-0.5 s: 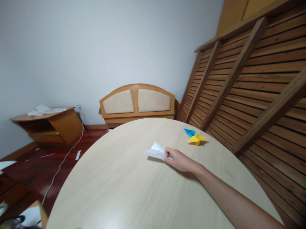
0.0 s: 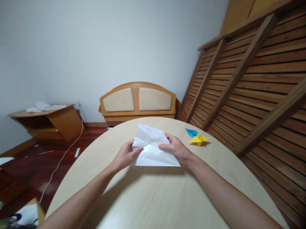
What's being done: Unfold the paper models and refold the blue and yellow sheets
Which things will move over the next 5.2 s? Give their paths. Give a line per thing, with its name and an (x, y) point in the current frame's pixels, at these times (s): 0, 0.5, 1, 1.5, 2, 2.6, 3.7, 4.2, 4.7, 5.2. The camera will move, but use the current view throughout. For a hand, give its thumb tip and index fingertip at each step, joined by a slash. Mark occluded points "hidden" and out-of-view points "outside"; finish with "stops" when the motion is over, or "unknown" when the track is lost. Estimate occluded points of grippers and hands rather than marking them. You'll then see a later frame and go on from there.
white paper sheet (airplane): (152, 147) (149, 153) (148, 150) (141, 151) (143, 149) (147, 152) (151, 155) (124, 152) (121, 154) (121, 154)
yellow paper sheet (crane): (198, 139) (198, 139) (198, 139) (198, 139) (198, 139) (198, 139) (198, 139) (197, 141) (184, 135) (145, 155)
left hand: (145, 148)/(145, 147) (137, 149)/(132, 155) (133, 150)/(131, 155) (130, 144)/(129, 148) (128, 143)/(128, 142) (131, 145)/(131, 147) (133, 147)/(133, 151) (113, 146)/(109, 148) (134, 153)/(133, 144) (147, 162)/(145, 151)
right hand: (157, 148)/(155, 139) (162, 147)/(158, 140) (166, 140)/(165, 131) (156, 148)/(153, 136) (157, 143)/(157, 141) (162, 135)/(162, 139) (164, 135)/(165, 142) (195, 129)/(197, 126) (186, 135)/(184, 131) (148, 157)/(146, 146)

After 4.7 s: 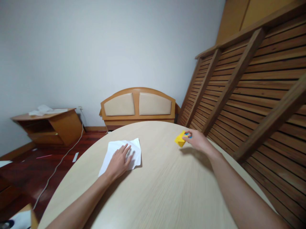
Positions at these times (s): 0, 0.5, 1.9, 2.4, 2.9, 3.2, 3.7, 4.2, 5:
yellow paper sheet (crane): (181, 139) (142, 157) (145, 163) (140, 154) (140, 153) (140, 150) (138, 153) (142, 156) (144, 157)
left hand: (132, 157)/(132, 147) (145, 165)/(143, 154) (144, 172)/(148, 161) (143, 159)/(144, 157) (141, 157)/(144, 155) (141, 158)/(145, 156) (142, 158)/(140, 157) (141, 158)/(142, 161) (141, 161)/(144, 161)
right hand: (183, 138)/(182, 135) (146, 160)/(144, 149) (153, 162)/(151, 161) (147, 155)/(150, 147) (142, 149)/(149, 152) (139, 162)/(141, 154) (139, 158)/(140, 156) (143, 153)/(143, 150) (145, 152)/(144, 152)

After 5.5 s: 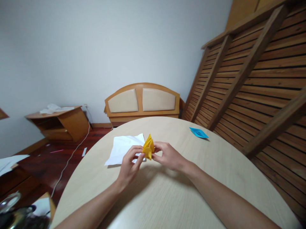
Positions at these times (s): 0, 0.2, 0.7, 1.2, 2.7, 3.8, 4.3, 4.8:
yellow paper sheet (crane): (149, 148) (148, 148) (149, 149) (149, 150) (143, 148) (145, 148) (144, 149) (148, 156)
left hand: (144, 153)/(147, 153) (143, 153)/(146, 153) (145, 156)/(147, 154) (142, 155)/(145, 155) (143, 149)/(138, 150) (142, 149)/(140, 147) (144, 151)/(141, 151) (144, 150)/(141, 152)
right hand: (148, 155)/(147, 155) (149, 153)/(148, 156) (148, 155)/(148, 156) (147, 159)/(145, 155) (146, 158)/(146, 157) (154, 144)/(149, 144) (149, 152)/(150, 153) (148, 153)/(151, 155)

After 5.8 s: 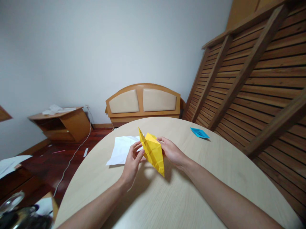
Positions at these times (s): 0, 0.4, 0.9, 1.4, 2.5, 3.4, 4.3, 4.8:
yellow paper sheet (crane): (153, 151) (150, 156) (153, 155) (151, 153) (148, 148) (146, 142) (153, 145) (155, 142)
left hand: (145, 149)/(143, 143) (147, 150)/(148, 148) (149, 153)/(149, 152) (145, 149)/(145, 149) (145, 150)/(144, 151) (139, 149)/(140, 146) (123, 139)/(130, 135) (138, 145)/(135, 141)
right hand: (153, 140)/(154, 143) (157, 138)/(156, 141) (151, 158)/(148, 148) (155, 155)/(145, 146) (152, 157)/(148, 157) (160, 138)/(155, 139) (170, 131)/(163, 134) (171, 127)/(172, 134)

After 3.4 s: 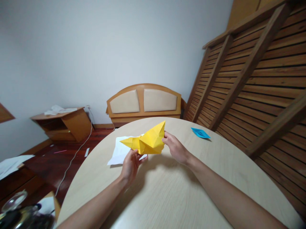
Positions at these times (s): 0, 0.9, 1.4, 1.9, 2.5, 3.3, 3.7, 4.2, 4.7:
yellow paper sheet (crane): (147, 142) (154, 145) (156, 142) (156, 149) (137, 137) (128, 148) (128, 149) (126, 148) (126, 148)
blue paper boat: (201, 134) (201, 134) (201, 134) (201, 134) (201, 134) (201, 134) (201, 134) (197, 130) (178, 132)
left hand: (140, 149)/(140, 146) (124, 139)/(131, 135) (139, 145)/(136, 141) (142, 148)/(140, 142) (121, 140)/(120, 134) (140, 155)/(138, 146) (145, 161)/(143, 148) (140, 157)/(139, 151) (152, 152)/(149, 144)
right hand: (160, 138)/(155, 139) (171, 131)/(163, 134) (171, 127)/(173, 134) (169, 132)/(169, 133) (150, 140)/(154, 128) (144, 148)/(142, 142) (145, 147)/(146, 140) (197, 133)/(195, 130) (184, 136)/(180, 133)

